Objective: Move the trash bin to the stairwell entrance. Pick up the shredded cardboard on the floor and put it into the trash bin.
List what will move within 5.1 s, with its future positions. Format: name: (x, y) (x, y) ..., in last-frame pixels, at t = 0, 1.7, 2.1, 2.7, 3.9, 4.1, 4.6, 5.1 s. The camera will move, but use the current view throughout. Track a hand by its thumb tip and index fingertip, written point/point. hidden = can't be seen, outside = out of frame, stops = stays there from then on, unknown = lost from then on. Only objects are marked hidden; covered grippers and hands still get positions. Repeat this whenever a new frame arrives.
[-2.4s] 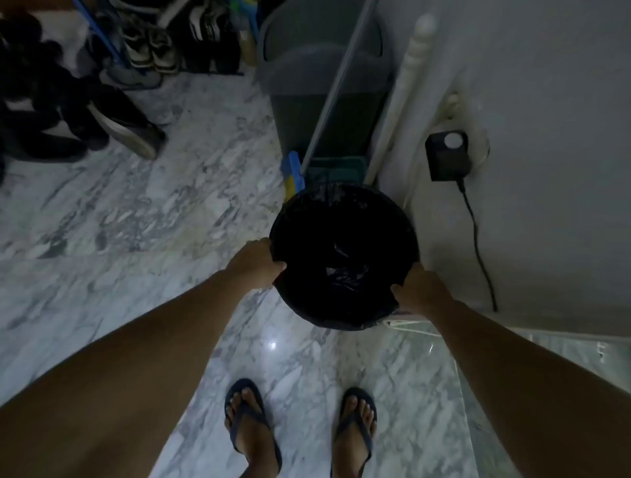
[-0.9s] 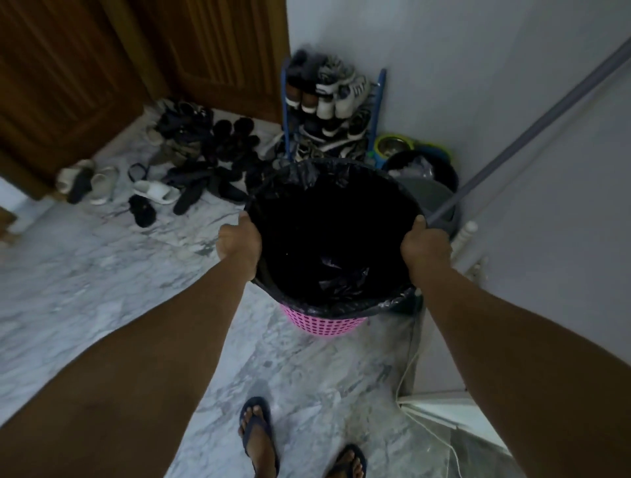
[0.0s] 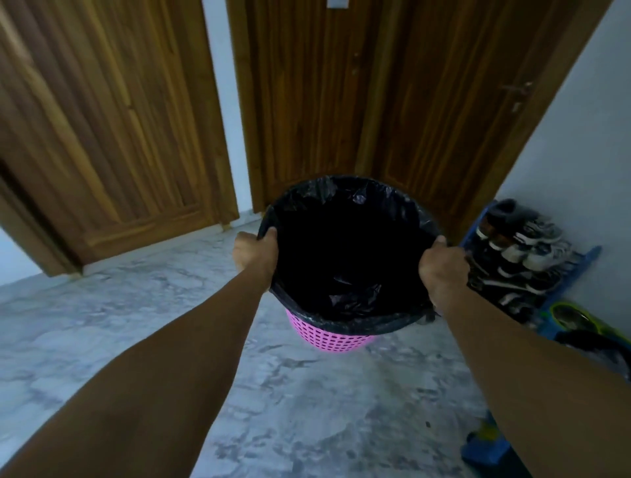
pink trash bin with black liner: (349, 264) hidden outside outside outside outside outside outside

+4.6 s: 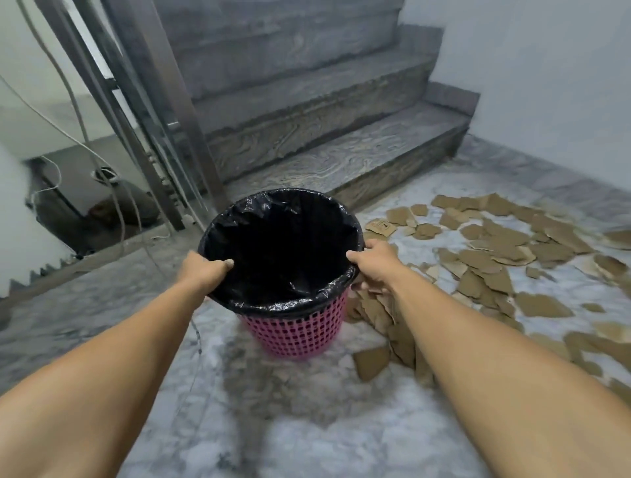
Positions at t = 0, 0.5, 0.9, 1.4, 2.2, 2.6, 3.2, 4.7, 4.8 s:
left hand: (233, 260)/(209, 265) (367, 289)/(347, 280) (470, 359)/(446, 351) (503, 445)/(489, 403) outside outside outside (615, 446)/(589, 398) (616, 453)/(596, 401)
right hand: (347, 253)/(349, 251) (468, 301)/(469, 301) (603, 387)/(601, 390) outside outside outside outside outside outside

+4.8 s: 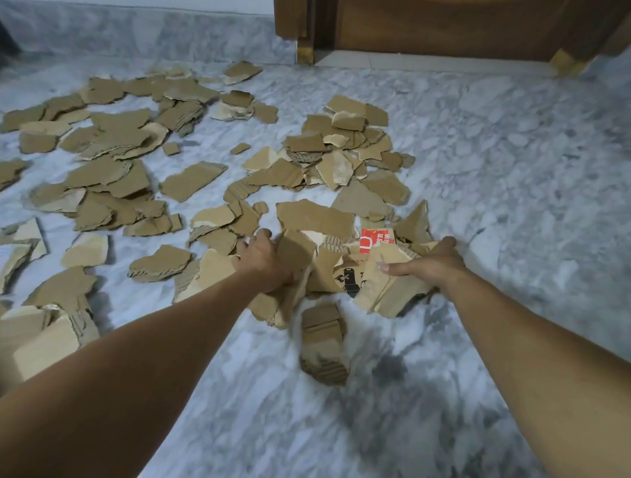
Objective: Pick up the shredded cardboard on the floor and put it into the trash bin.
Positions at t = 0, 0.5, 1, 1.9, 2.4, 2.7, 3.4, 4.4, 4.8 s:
bunch of cardboard scraps with red label: (341, 273) (318, 276) (156, 241) hidden outside stops
bunch of brown cardboard scraps: hidden hidden hidden hidden hidden (92, 333) (92, 333) (109, 347) (100, 358)
left hand: (300, 275)/(269, 239) (276, 282)/(254, 259) (5, 271)/outside unknown
right hand: (380, 264)/(435, 246) (357, 270)/(370, 256) (212, 218)/(271, 179) unknown

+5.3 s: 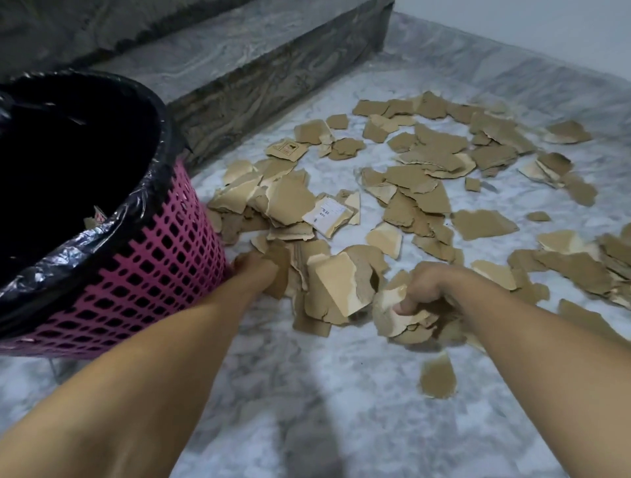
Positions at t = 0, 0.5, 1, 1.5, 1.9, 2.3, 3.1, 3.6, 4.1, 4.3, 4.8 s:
pink trash bin with black liner: (99, 217) (99, 217) (99, 217) (99, 217) (99, 217) (99, 217) (96, 246) (20, 261) (150, 266) stops
bunch of brown cardboard scraps: (340, 289) (326, 284) (332, 283) (364, 221) (330, 115) (20, 27) outside outside outside hidden hidden
right hand: (393, 312)/(413, 294) (348, 257)/(377, 255) (351, 275)/(360, 269) (440, 213)/(439, 214) (443, 100)/(449, 111) outside (76, 188)/(132, 115) outside/(41, 135) (134, 244)/(188, 160) (281, 232)/(306, 185) (424, 299)/(433, 253)

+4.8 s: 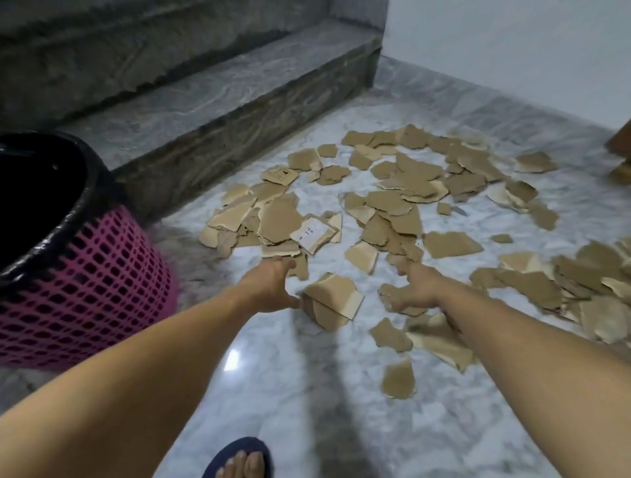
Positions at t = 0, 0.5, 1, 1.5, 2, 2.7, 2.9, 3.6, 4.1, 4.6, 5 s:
bunch of cardboard scraps with white label: (340, 286) (378, 307) (377, 299) (346, 274) (331, 247) (336, 250) (336, 252) (328, 215) (32, 135) outside outside
left hand: (303, 302)/(294, 264) (337, 316)/(345, 275) (334, 299)/(325, 277) (304, 269)/(295, 247) (309, 241)/(260, 218) (320, 249)/(292, 226) (317, 253)/(296, 229) (286, 203)/(262, 169) outside outside outside
right hand: (383, 308)/(398, 269) (429, 349)/(439, 313) (425, 322)/(431, 296) (385, 308)/(399, 280) (370, 241)/(400, 227) (360, 250)/(378, 243) (359, 253)/(372, 251) (383, 207)/(388, 197) (148, 115)/(162, 111) outside/(28, 163) (84, 204)/(87, 186)

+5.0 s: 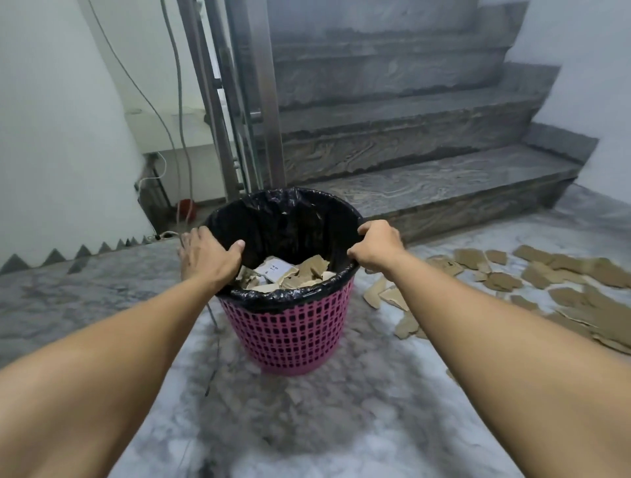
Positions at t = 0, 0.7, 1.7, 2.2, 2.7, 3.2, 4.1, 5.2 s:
pink trash bin with black liner: (284, 281) (341, 268) (341, 268) (341, 268) (341, 268) hidden hidden hidden
left hand: (240, 240)/(208, 235) (315, 215)/(283, 219) outside/(603, 477) outside outside outside outside outside
right hand: (360, 252)/(359, 240) (417, 253)/(419, 241) outside outside outside outside outside outside

